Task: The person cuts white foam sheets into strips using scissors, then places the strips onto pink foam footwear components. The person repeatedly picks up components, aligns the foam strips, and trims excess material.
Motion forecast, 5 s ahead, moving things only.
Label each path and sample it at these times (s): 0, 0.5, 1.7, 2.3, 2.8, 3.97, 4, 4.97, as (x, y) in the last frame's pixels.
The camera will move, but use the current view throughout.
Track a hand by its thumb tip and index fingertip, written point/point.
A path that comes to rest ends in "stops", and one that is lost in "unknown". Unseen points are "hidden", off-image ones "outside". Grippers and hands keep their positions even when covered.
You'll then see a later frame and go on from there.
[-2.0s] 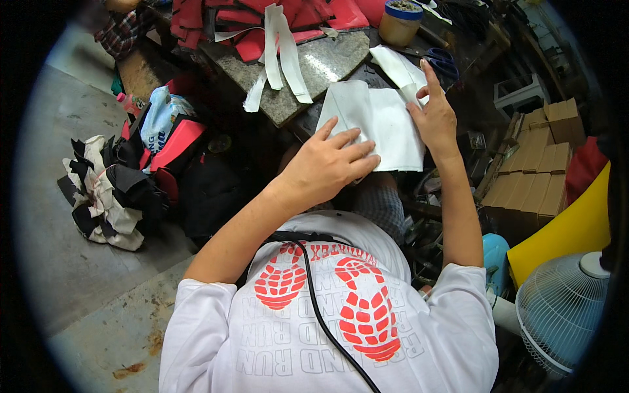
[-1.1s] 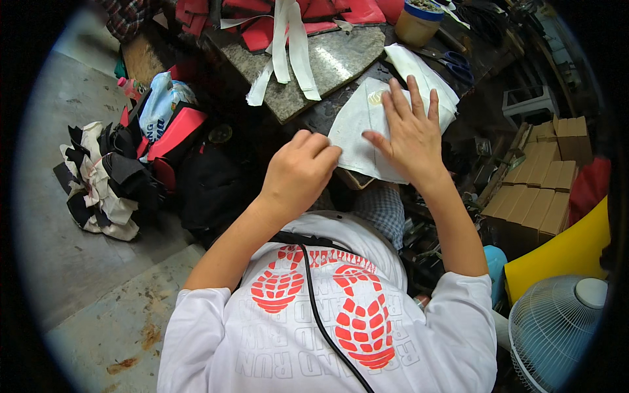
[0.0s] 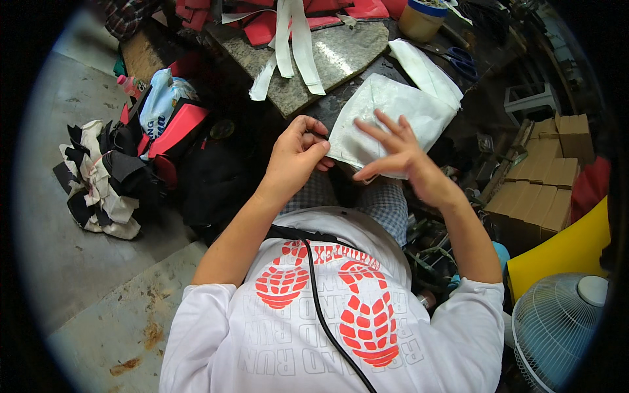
white foam sheet with pencil line: (388, 116) (389, 119) (389, 126) (388, 126) (390, 126) (373, 126) (373, 125) (381, 110)
blue jar lid: (429, 5) (429, 5) outside (446, 43) (459, 45) (429, 6) stops
left hand: (328, 142)/(324, 133) (328, 141)/(324, 132) (325, 142)/(326, 136) (325, 143)/(328, 136) (326, 143)/(329, 136) (310, 129)/(312, 119) stops
right hand: (383, 178)/(357, 147) (380, 197)/(369, 155) outside (429, 32)/(430, 15) (455, 46)/(448, 18) (391, 120)/(404, 86) (391, 118)/(401, 86) (345, 192)/(349, 142)

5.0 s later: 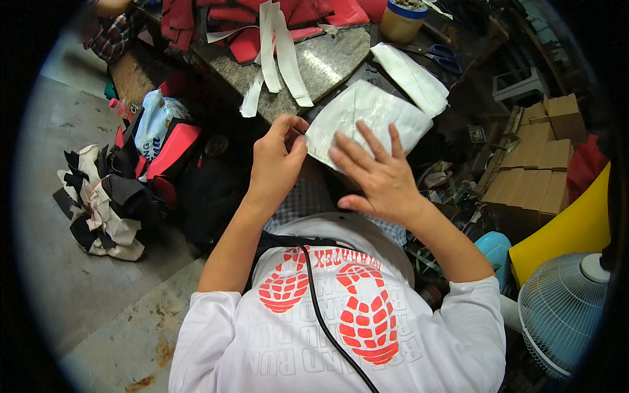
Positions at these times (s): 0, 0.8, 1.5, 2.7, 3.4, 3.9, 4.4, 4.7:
white foam sheet with pencil line: (369, 116) (352, 137) (380, 127) (460, 53) (511, 55) (499, 44) (466, 77) (470, 54)
blue-handled scissors: (436, 57) (436, 57) (436, 57) (436, 57) (445, 55) (450, 26) (463, 46) (443, 61)
left hand: (301, 138)/(304, 128) (302, 144)/(304, 133) (326, 122)/(335, 105) (422, 40)/(427, 33) (425, 59)/(432, 53) (424, 40)/(436, 24) (433, 53)/(442, 48) (422, 67)/(427, 57)
right hand: (341, 199)/(340, 149) (331, 148)/(350, 98) (412, 100)/(407, 76) (434, 27)/(441, 12) (527, 86)/(525, 41) (519, 67)/(519, 40) (471, 65)/(477, 52) (472, 36)/(486, 27)

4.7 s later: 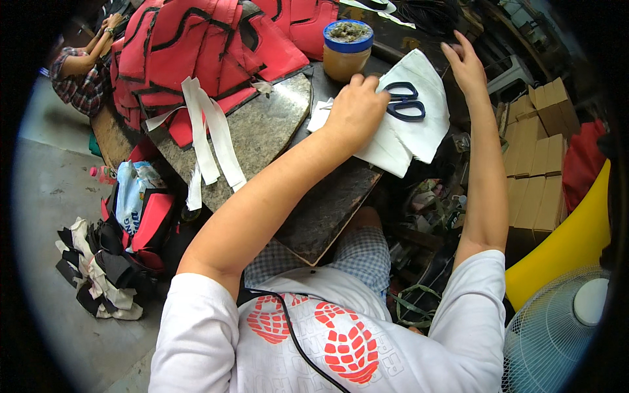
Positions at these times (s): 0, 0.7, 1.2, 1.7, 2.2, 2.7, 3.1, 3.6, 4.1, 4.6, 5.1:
jar of amber glue: (345, 62) (358, 65) (358, 63) (361, 62) (358, 65) (360, 60) (359, 62) (359, 60) (341, 61) stops
blue-handled scissors: (395, 100) (369, 108) stops
wooden-handled hammer: (387, 52) hidden hidden hidden hidden hidden hidden (412, 5) (386, 135) (385, 135) (381, 130)
bunch of white foam strips: (211, 133) (211, 133) (211, 133) (211, 133) (211, 133) (211, 133) (211, 133) (211, 133) (211, 133) (228, 127) (228, 125)
left hand: (378, 104)/(382, 90) (349, 60)/(347, 28) (358, 63)/(341, 19) (352, 64)/(339, 22) (359, 63)/(340, 22) (355, 69)/(340, 20) (354, 70)/(339, 21) (356, 68)/(337, 27) (290, 113)/(274, 80) (232, 138)/(206, 120) (220, 146)/(205, 126)
right hand: (437, 47)/(453, 31) (350, 57)/(365, 28) (360, 57)/(357, 28) (370, 27)/(372, 15) (356, 53)/(371, 21) (379, 15)/(368, 27) (370, 47)/(368, 30) (415, 10)/(418, 6) (409, 150)/(409, 122) (402, 151)/(406, 127) (399, 144)/(406, 120)

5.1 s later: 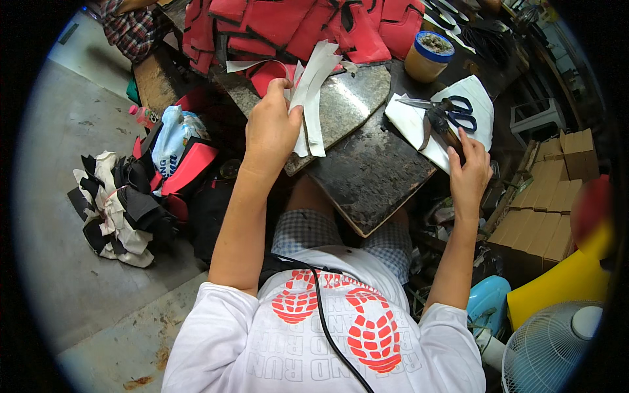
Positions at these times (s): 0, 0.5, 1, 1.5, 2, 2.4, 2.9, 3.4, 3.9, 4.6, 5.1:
wooden-handled hammer: (447, 131) (445, 143) stops
bunch of white foam strips: (310, 90) (319, 111) (356, 129) (359, 130) (398, 123) (406, 113) (400, 104) (403, 104) (393, 93) stops
white foam strip: (300, 140) (300, 140) (300, 140) (294, 91) (374, 114) (360, 113) (349, 118) (376, 125) (378, 127) hidden hidden
white foam strip: (246, 64) (246, 64) (246, 64) (246, 64) (246, 64) (246, 64) (266, 64) (329, 98) (335, 122) (365, 141) (341, 164)
left hand: (298, 107)/(286, 85) (310, 134)/(305, 107) (312, 113)/(290, 82) (289, 109)/(282, 84) (373, 147)/(359, 105) (318, 104)/(303, 83) (288, 98)/(278, 80) (336, 111)/(331, 83) (331, 136)/(328, 106) (353, 199)/(353, 161) (343, 127)/(344, 128)
right hand: (451, 149)/(462, 130) (343, 144)/(351, 111) (351, 143)/(372, 100) (357, 139)/(379, 100) (382, 133)/(418, 88) (397, 94)/(423, 57) (403, 74)/(422, 42) (418, 89)/(427, 53) (375, 138)/(383, 85) (374, 122)/(404, 78) (381, 143)/(381, 104)

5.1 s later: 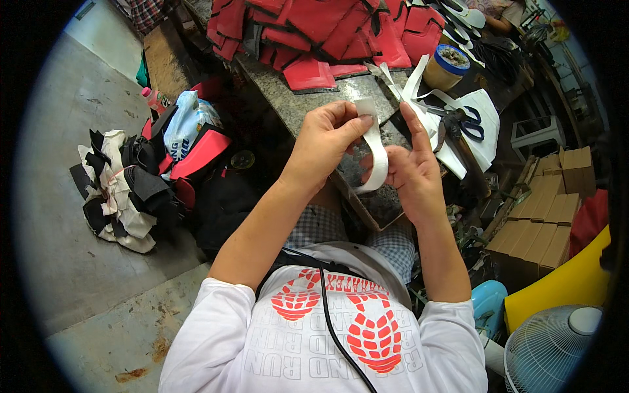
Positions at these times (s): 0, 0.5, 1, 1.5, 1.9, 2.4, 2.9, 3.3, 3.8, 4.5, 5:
white foam strip: (376, 152) (389, 151) (409, 160) (449, 149) (400, 188) (370, 175) (334, 218) (190, 294) (222, 267) (258, 259) (309, 246)
pink and black footwear component: hidden hidden (335, 15) (332, 17) (350, 172) (354, 154) (287, 142) (300, 151) (292, 149) (310, 156) (339, 160)
left hand: (371, 122)/(370, 124) (379, 142)/(388, 122) (341, 2)/outside outside (333, 137)/(366, 132) (283, 194)/(325, 210) (267, 154)/(274, 124) (290, 169)/(293, 139) (327, 201)/(290, 146) (325, 203)/(301, 147) (343, 216)/(330, 156)
right hand: (406, 140)/(404, 106) (410, 156)/(402, 106) (411, 160)/(421, 124) (465, 156)/(484, 117) (429, 194)/(438, 106) (400, 179)/(431, 108) (409, 185)/(423, 102) (340, 199)/(332, 132) (340, 191)/(328, 136) (349, 196)/(363, 123) (345, 226)/(367, 119)

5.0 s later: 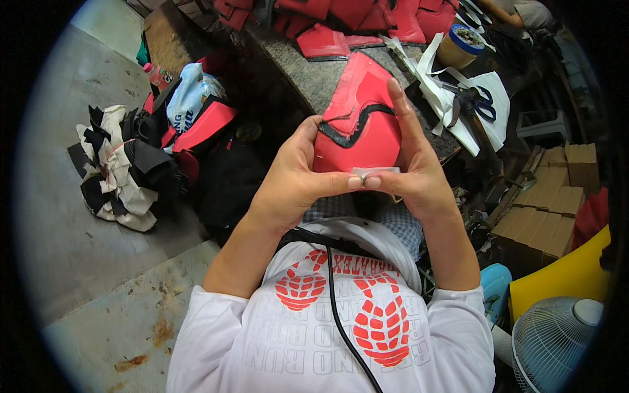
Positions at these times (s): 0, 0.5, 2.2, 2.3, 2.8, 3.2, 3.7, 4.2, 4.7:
wooden-handled hammer: (473, 123) (473, 123) (381, 98) (381, 96) (401, 58) (422, 66) (391, 102) (414, 144) (414, 144)
white foam strip: (374, 175) (376, 148) (369, 112) (372, 113) (371, 103) (373, 105) (365, 105) (361, 88) (355, 83)
pink and black footwear component: (360, 123) (393, 101) (343, 102) (342, 102) (342, 98) (343, 97) (338, 96) (328, 82) (317, 78)
left hand: (365, 181)/(348, 120) (364, 141)/(361, 108) (323, 86)/(314, 65) (321, 85)/(312, 67) (318, 81)/(313, 64) (319, 76)/(318, 60) (315, 79)/(313, 63) (304, 67)/(304, 53) (289, 73)/(286, 58)
right hand: (367, 190)/(387, 85) (380, 149)/(432, 82) (390, 111)/(394, 91) (391, 111)/(395, 90) (408, 86)/(407, 64) (424, 96)/(429, 75) (399, 114)/(403, 97) (486, 106)/(486, 102) (492, 106)/(492, 81)

